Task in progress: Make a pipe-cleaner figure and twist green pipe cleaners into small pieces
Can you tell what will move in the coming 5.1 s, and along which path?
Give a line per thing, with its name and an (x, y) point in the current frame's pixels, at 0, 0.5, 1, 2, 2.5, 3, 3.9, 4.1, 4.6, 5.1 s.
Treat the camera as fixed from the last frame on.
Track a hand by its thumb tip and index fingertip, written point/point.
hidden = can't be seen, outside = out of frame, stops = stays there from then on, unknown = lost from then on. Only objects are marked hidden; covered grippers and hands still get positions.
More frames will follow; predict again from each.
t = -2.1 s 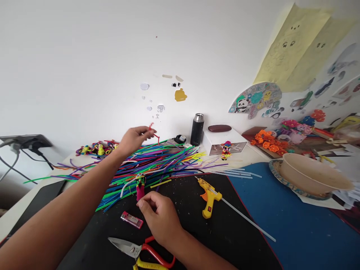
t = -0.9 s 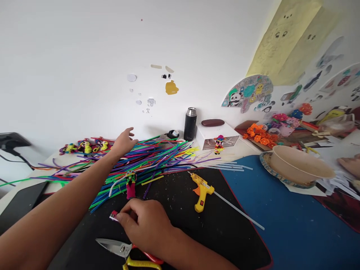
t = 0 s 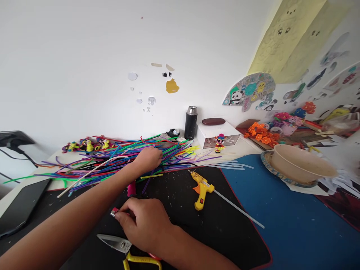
blue pipe cleaner: hidden hidden hidden hidden hidden hidden (158, 137) (138, 131) (134, 172) (162, 160)
left hand: (159, 158)/(160, 161) (158, 153)/(162, 151) (156, 147)/(159, 146) (161, 156)/(165, 150) (162, 163)/(161, 162) (163, 157)/(162, 158) (164, 131)/(159, 135) (136, 119)/(134, 120) (126, 146)/(124, 151) (146, 141)/(147, 134)
right hand: (115, 217)/(117, 214) (111, 225)/(117, 219) (110, 232)/(120, 225) (109, 236)/(120, 228) (106, 239)/(120, 231) (100, 243)/(119, 234) (106, 243)/(119, 234) (106, 240)/(115, 235) (123, 198)/(129, 207) (122, 203)/(130, 211)

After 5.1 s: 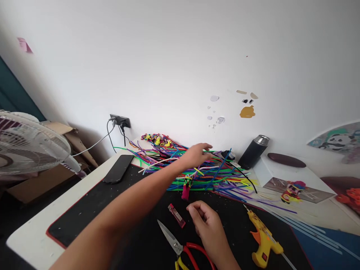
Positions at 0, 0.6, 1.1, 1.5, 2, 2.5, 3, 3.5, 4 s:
green pipe cleaner: hidden hidden (143, 148) (148, 138) (189, 175) (205, 183) (215, 178) (208, 180) (206, 182)
green pipe cleaner: (127, 149) (127, 149) (127, 149) (127, 149) (127, 149) (127, 149) (127, 149) (123, 150) (114, 114)
left hand: (210, 155)/(210, 149) (142, 163)/(147, 164) (131, 141)/(133, 144) (139, 141)/(138, 141) (193, 184)/(183, 186) (204, 182)/(198, 186) (130, 146)/(128, 144) (115, 151)/(113, 151) (121, 131)/(118, 135)
right hand: (189, 204)/(186, 214) (185, 211)/(182, 222) (182, 217)/(179, 225) (180, 219)/(178, 225) (195, 204)/(190, 212) (202, 200)/(196, 212) (201, 200)/(195, 215) (199, 200)/(193, 216) (200, 205)/(192, 218)

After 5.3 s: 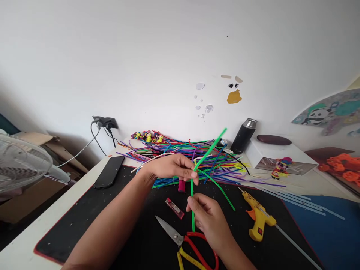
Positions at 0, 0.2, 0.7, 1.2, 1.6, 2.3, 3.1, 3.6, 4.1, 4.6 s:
green pipe cleaner: (196, 170) (189, 168) (171, 149) (187, 153) (207, 153) (184, 148) (183, 156) (182, 156) (183, 157) (178, 146)
left hand: (199, 178)/(197, 186) (188, 152)/(187, 161) (158, 126)/(158, 132) (153, 127)/(156, 131) (182, 149)/(179, 159) (204, 157)/(201, 159) (208, 166)/(204, 169) (210, 170)/(205, 174) (211, 173)/(205, 178) (208, 163)/(204, 166)
right hand: (190, 196)/(190, 213) (193, 190)/(192, 206) (195, 174)/(194, 188) (218, 169)/(216, 181) (227, 168)/(223, 178) (220, 168)/(215, 177) (221, 170)/(218, 174) (222, 170)/(218, 174) (225, 170)/(221, 174) (216, 172)/(213, 176)

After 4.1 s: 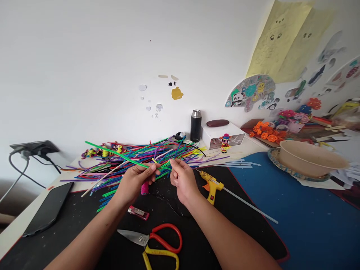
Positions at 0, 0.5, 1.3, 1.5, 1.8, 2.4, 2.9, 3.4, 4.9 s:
green pipe cleaner: (128, 159) (119, 151) (143, 140) (133, 140) (126, 147) (148, 156) (143, 156) (152, 186) (162, 188)
left hand: (158, 166)/(159, 172) (151, 158)/(155, 162) (155, 160)/(155, 164) (155, 160)/(155, 167) (151, 156)/(153, 163) (131, 150)/(135, 155) (124, 144)/(129, 152) (156, 169)/(150, 182) (162, 173)/(161, 181)
right hand: (170, 159)/(173, 164) (163, 163)/(165, 168) (156, 170)/(159, 174) (158, 167)/(162, 172) (163, 162)/(166, 168) (180, 152)/(183, 157) (180, 151)/(182, 157) (169, 157)/(168, 163) (164, 161)/(165, 168)

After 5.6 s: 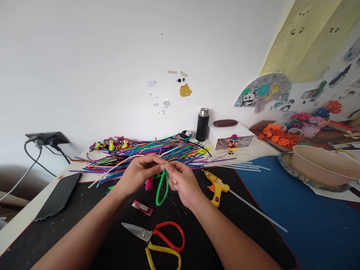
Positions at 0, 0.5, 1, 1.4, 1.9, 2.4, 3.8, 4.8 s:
green pipe cleaner: (162, 187) (160, 182) (157, 190) (157, 195) (158, 196) (159, 189) (161, 169) (157, 162)
left hand: (168, 167)/(166, 168) (163, 158)/(161, 162) (162, 162)/(158, 165) (158, 170)/(159, 171) (158, 168)/(156, 174) (162, 162)/(158, 168) (152, 150)/(148, 158) (151, 150)/(148, 155)
right hand: (165, 163)/(167, 169) (161, 166)/(162, 169) (155, 173)/(160, 180) (153, 178)/(155, 186) (153, 180)/(156, 187) (156, 173)/(160, 181) (157, 169)/(156, 181) (163, 163)/(158, 174)

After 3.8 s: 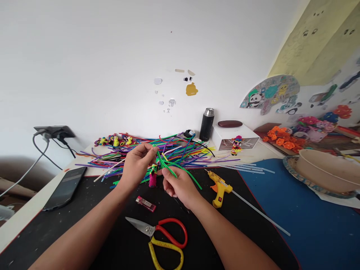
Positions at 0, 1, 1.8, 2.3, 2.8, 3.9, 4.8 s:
green pipe cleaner: (166, 167) (163, 160) (163, 158) (162, 157) (162, 155) (167, 178) (168, 177)
left hand: (158, 147)/(154, 155) (157, 147)/(154, 153) (154, 146)/(151, 152) (153, 145)/(151, 147) (158, 149)/(154, 152) (170, 166)/(168, 170) (46, 199)/(50, 198)
right hand: (163, 166)/(161, 178) (169, 160)/(163, 171) (171, 161)/(165, 170) (171, 164)/(167, 171) (169, 163)/(167, 173) (163, 168)/(159, 179) (163, 167)/(161, 177)

